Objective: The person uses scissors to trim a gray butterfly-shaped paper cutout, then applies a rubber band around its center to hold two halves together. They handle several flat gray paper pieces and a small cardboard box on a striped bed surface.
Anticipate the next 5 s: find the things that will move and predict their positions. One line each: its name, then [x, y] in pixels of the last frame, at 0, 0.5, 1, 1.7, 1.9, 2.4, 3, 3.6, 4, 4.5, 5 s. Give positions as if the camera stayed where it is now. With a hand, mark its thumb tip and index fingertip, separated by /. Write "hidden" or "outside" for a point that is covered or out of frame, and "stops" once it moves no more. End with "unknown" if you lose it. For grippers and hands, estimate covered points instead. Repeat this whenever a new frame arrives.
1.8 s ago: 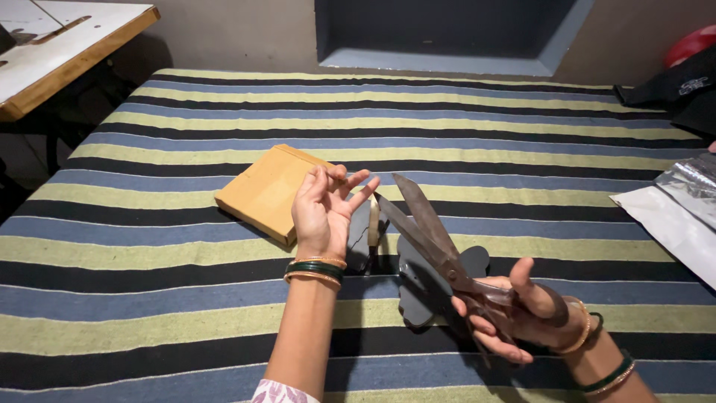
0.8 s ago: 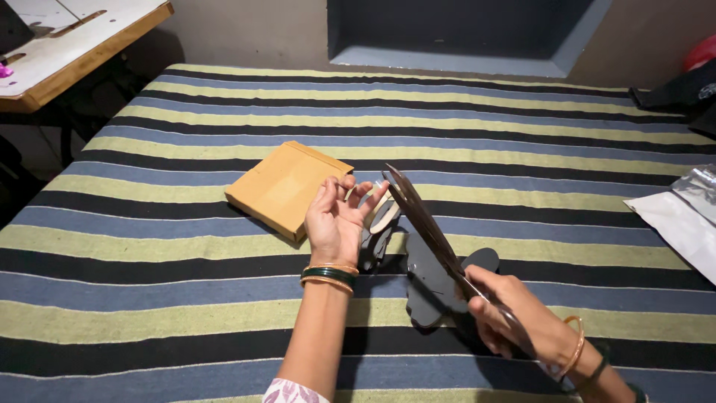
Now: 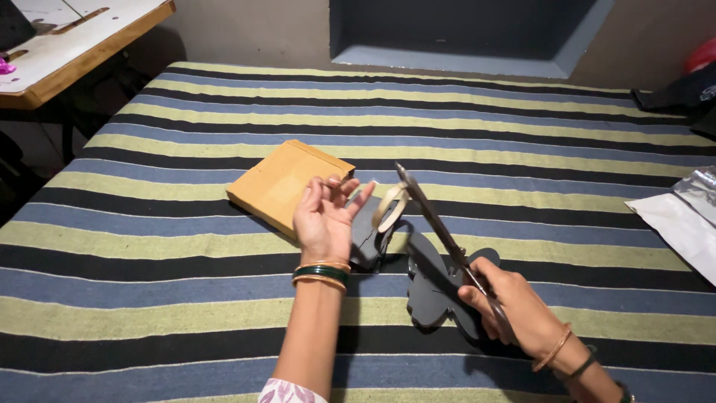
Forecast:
large metal scissors: [456, 253] [477, 245] [432, 206] [346, 244] [338, 248] [305, 360] [348, 345] [369, 336] [382, 328] [409, 329] [446, 301]
thin tape roll: [389, 208] [415, 198] [406, 154] [335, 205] [328, 219] [250, 279] [281, 260] stops
left hand: [310, 179]/[324, 183] [297, 176]/[310, 178] [196, 189]/[207, 185] [181, 192]/[191, 189] [181, 193]/[193, 190] [147, 188]/[164, 187] [227, 225]/[233, 224] [276, 213]/[288, 214] [294, 212]/[304, 214] [299, 213]/[305, 221] [300, 214]/[307, 221]
right hand: [453, 285]/[472, 295] [482, 264]/[483, 281] [432, 222]/[437, 239] [330, 271]/[377, 276] [344, 248]/[355, 294] [325, 354]/[331, 394] [401, 308]/[362, 381] [409, 305]/[387, 375] [413, 299]/[403, 366] [421, 368]/[444, 348] [490, 361]/[483, 294]

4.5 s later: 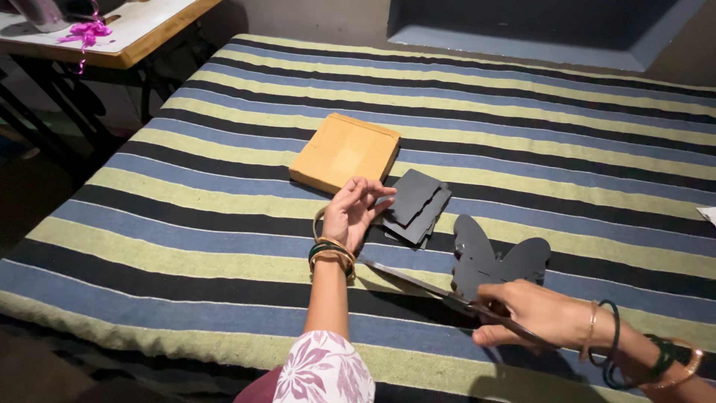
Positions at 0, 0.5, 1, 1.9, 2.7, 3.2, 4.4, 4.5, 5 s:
large metal scissors: [459, 302] [500, 281] [562, 240] [498, 246] [494, 245] [495, 249] [493, 246] [493, 246] [506, 246]
left hand: [358, 181]/[363, 189] [360, 181]/[365, 189] [315, 154]/[324, 157] [375, 151]/[379, 152] [408, 162]/[411, 164] [407, 158]/[409, 158] [404, 161]/[405, 164] stops
right hand: [470, 339]/[493, 326] [542, 343]/[539, 279] [576, 293]/[583, 259] [573, 271]/[499, 287] [566, 258]/[485, 277] [566, 260]/[486, 284] [537, 256]/[490, 285] [544, 256]/[488, 284] [567, 254]/[493, 270]

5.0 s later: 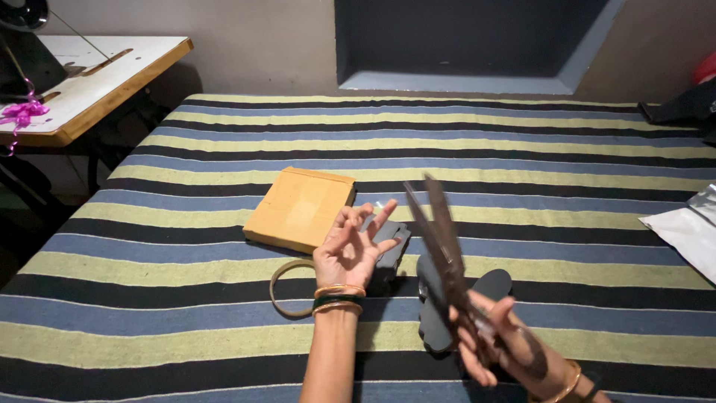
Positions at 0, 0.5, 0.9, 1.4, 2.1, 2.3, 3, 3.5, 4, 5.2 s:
large metal scissors: [458, 291] [435, 305] [440, 295] [447, 291] [448, 290] [452, 284] [551, 244] [539, 241] [555, 258] [555, 258]
gray butterfly cutout: [459, 306] [459, 306] [459, 306] [459, 306] [459, 306] [459, 306] [459, 306] [459, 306] [453, 309] [485, 254]
stack of gray cards: [388, 255] [388, 255] [388, 255] [388, 255] [388, 255] [388, 255] [388, 255] [388, 255] [388, 255] [369, 256]
left hand: [348, 222]/[351, 225] [345, 214]/[350, 217] [362, 214]/[364, 220] [362, 211]/[366, 217] [358, 210]/[363, 217] [356, 209]/[361, 215] [351, 207]/[362, 190] [345, 208]/[360, 194] [356, 210]/[374, 195] [326, 208]/[328, 192]
right hand: [512, 295]/[451, 316] [492, 322]/[444, 344] [484, 314]/[448, 333] [488, 314]/[454, 323] [484, 311]/[458, 328] [476, 308]/[464, 324] [542, 279]/[573, 271] [529, 275]/[544, 237] [452, 349]/[441, 250] [369, 248]/[386, 206]

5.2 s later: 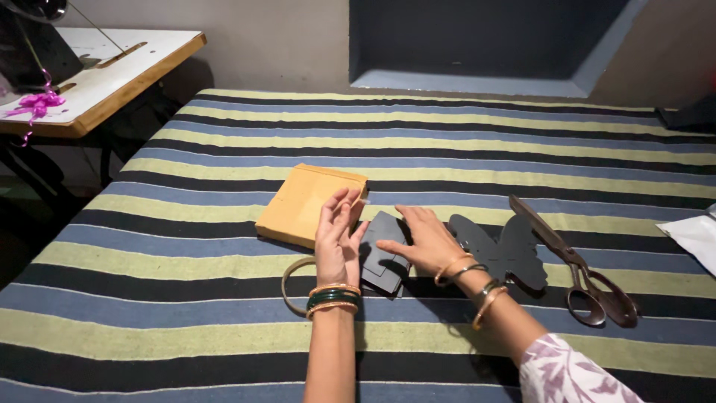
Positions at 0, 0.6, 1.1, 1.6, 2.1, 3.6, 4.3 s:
stack of gray cards: [385, 254] [385, 266] [418, 281] [466, 306] [471, 310] [463, 311] [464, 311]
left hand: [342, 204]/[344, 189] [340, 206]/[341, 191] [392, 216]/[385, 194] [420, 238]/[422, 225] [422, 252]/[426, 240] [408, 269]/[394, 235] [409, 276]/[393, 237]
right hand: [382, 247]/[400, 206] [382, 268]/[397, 233] [418, 271]/[434, 235] [458, 302]/[465, 271] [465, 312]/[451, 264] [466, 297]/[462, 297] [475, 298]/[474, 291]

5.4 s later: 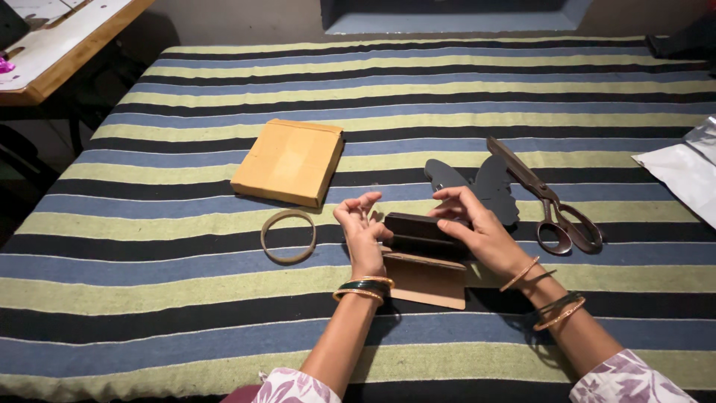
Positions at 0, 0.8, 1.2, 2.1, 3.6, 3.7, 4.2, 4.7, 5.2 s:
stack of gray cards: [424, 237] [423, 259] [416, 270] [438, 252] [436, 251] [434, 252] [429, 249] [429, 250] [443, 251]
left hand: [386, 231]/[358, 202] [390, 231]/[345, 197] [366, 201]/[329, 179] [373, 203]/[377, 164] [426, 222]/[390, 176] [425, 231]/[393, 177] [416, 223]/[391, 187] [415, 223]/[384, 185] [411, 224]/[379, 188]
right hand: [441, 224]/[435, 199] [420, 276]/[419, 226] [430, 307]/[414, 251] [444, 266]/[427, 234] [448, 253]/[442, 237] [449, 253]/[442, 235] [437, 253]/[442, 244] [431, 256]/[434, 251] [491, 198]/[491, 192]

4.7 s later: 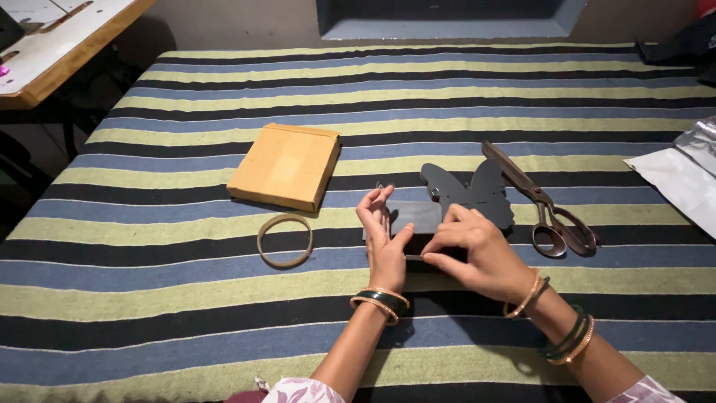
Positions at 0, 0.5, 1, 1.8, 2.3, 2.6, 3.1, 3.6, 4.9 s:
stack of gray cards: [425, 255] [439, 256] [440, 255] [435, 258] [440, 259] [445, 251] [445, 242] [459, 233] [464, 258]
left hand: [411, 228]/[380, 190] [407, 228]/[375, 193] [406, 237]/[378, 199] [397, 217]/[367, 193] [409, 215]/[372, 174] [411, 215]/[375, 174] [361, 188]/[367, 153] [426, 219]/[377, 135] [444, 255]/[475, 163]
right hand: [428, 261]/[430, 256] [486, 203]/[486, 197] [478, 206]/[486, 186] [440, 280]/[435, 239] [450, 267]/[433, 234] [449, 255]/[449, 239] [455, 249]/[457, 234] [469, 241]/[473, 230] [457, 267]/[447, 243]

